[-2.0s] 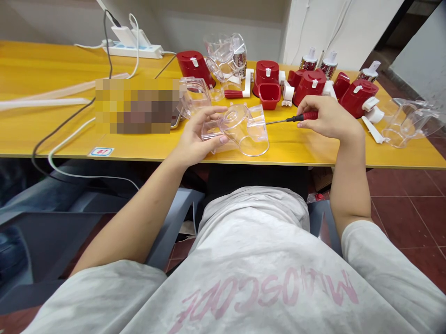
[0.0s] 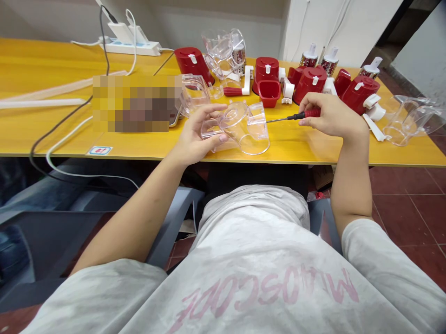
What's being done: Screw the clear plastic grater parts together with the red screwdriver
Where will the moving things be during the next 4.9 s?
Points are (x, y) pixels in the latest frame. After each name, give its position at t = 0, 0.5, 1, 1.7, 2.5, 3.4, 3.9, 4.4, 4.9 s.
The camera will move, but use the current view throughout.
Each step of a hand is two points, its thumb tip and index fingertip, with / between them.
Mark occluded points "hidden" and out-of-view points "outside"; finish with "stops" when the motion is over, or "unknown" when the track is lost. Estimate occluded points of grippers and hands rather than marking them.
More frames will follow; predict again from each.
right hand: (290, 123)/(298, 116) (293, 125)/(301, 120) (299, 120)/(303, 123) (297, 129)/(303, 121) (295, 118)/(305, 107) (299, 127)/(296, 119) (294, 123)/(298, 117) (293, 122)/(294, 123) (288, 120)/(291, 127)

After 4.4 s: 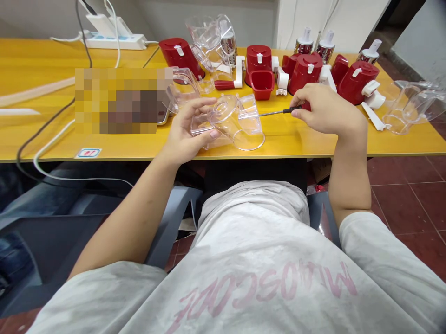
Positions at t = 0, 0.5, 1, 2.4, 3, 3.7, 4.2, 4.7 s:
red and black screwdriver: (292, 109) (290, 109) (290, 112) (287, 116) (288, 115) (268, 120) (269, 104) (267, 60)
right hand: (288, 114)/(290, 115) (283, 112)/(286, 119) (277, 119)/(282, 119) (278, 118)/(275, 124) (282, 115)/(280, 120) (263, 129)/(259, 128) (264, 107)/(261, 112) (243, 71)/(253, 70)

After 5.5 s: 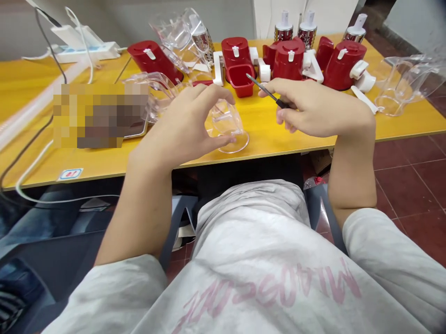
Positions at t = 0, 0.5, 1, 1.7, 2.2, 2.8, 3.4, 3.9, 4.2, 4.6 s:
red and black screwdriver: (281, 102) (282, 110) (278, 116) (274, 118) (274, 118) (274, 120) (275, 117) (269, 119) (276, 117) (272, 111)
clear plastic grater housing: (220, 124) (215, 124) (213, 125) (213, 126) (213, 126) (214, 126) (213, 125) (199, 136) (202, 144) (205, 134)
left hand: (242, 146)/(232, 108) (239, 135)/(231, 108) (235, 134)/(231, 107) (232, 134)/(234, 106) (235, 133)/(234, 106) (236, 132)/(233, 106) (237, 136)/(237, 108) (228, 144)/(221, 109) (230, 141)/(223, 114) (234, 139)/(226, 108)
right hand: (280, 118)/(265, 120) (286, 127)/(277, 118) (276, 133)/(273, 118) (263, 122)/(278, 129) (270, 134)/(276, 124) (267, 131)/(278, 130) (272, 124)/(278, 127) (264, 129)/(270, 131) (270, 130)/(270, 124) (259, 107)/(273, 104)

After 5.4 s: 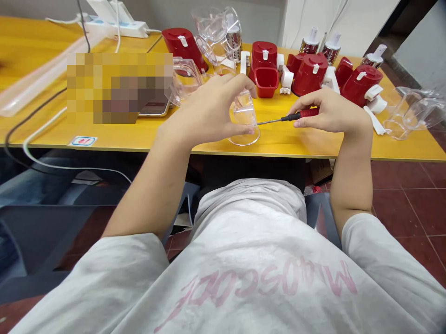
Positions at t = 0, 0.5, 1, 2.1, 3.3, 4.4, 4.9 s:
left hand: (256, 130)/(257, 105) (259, 130)/(261, 104) (262, 130)/(263, 106) (261, 131)/(265, 105) (260, 129)/(263, 104) (262, 130)/(264, 106) (261, 130)/(267, 105)
right hand: (289, 127)/(288, 120) (287, 122)/(295, 123) (291, 116)/(294, 113) (291, 116)/(303, 122) (288, 120)/(297, 116) (297, 124)/(302, 120) (295, 118)/(301, 120)

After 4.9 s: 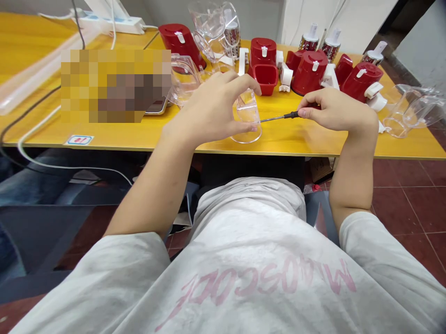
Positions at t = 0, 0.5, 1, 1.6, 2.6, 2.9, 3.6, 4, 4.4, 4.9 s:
red and black screwdriver: (293, 114) (294, 113) (292, 115) (293, 116) (293, 118) (294, 119) (299, 119) (306, 98) (329, 74) (302, 115)
right hand: (295, 116)/(300, 118) (292, 117)/(293, 117) (292, 119)/(293, 120) (287, 125)/(288, 120) (287, 125)/(287, 122) (289, 127)/(287, 126) (286, 128)/(294, 130) (297, 111)/(290, 102) (320, 102)/(323, 77) (302, 122)/(300, 118)

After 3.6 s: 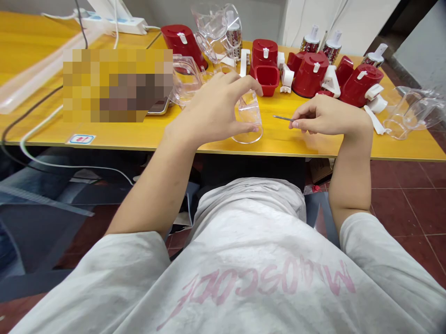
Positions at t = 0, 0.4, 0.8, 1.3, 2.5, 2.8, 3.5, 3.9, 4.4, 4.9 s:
red and black screwdriver: (300, 121) (307, 100) (330, 76) (303, 116) (303, 119) (301, 117) (302, 119) (302, 117) (301, 115) (297, 117)
left hand: (260, 128)/(267, 103) (261, 129)/(269, 105) (260, 130)/(268, 103) (262, 132)/(265, 106) (259, 131)/(267, 106) (259, 131)/(262, 107) (259, 131)/(264, 102) (263, 132)/(264, 101) (265, 128)/(275, 95) (261, 127)/(273, 96)
right hand: (287, 129)/(294, 132) (298, 112)/(291, 104) (321, 104)/(324, 79) (303, 123)/(301, 119) (302, 130)/(300, 122) (300, 121)/(302, 120) (308, 129)/(303, 120) (301, 121)/(306, 116) (296, 123)/(300, 123) (297, 125)/(300, 120)

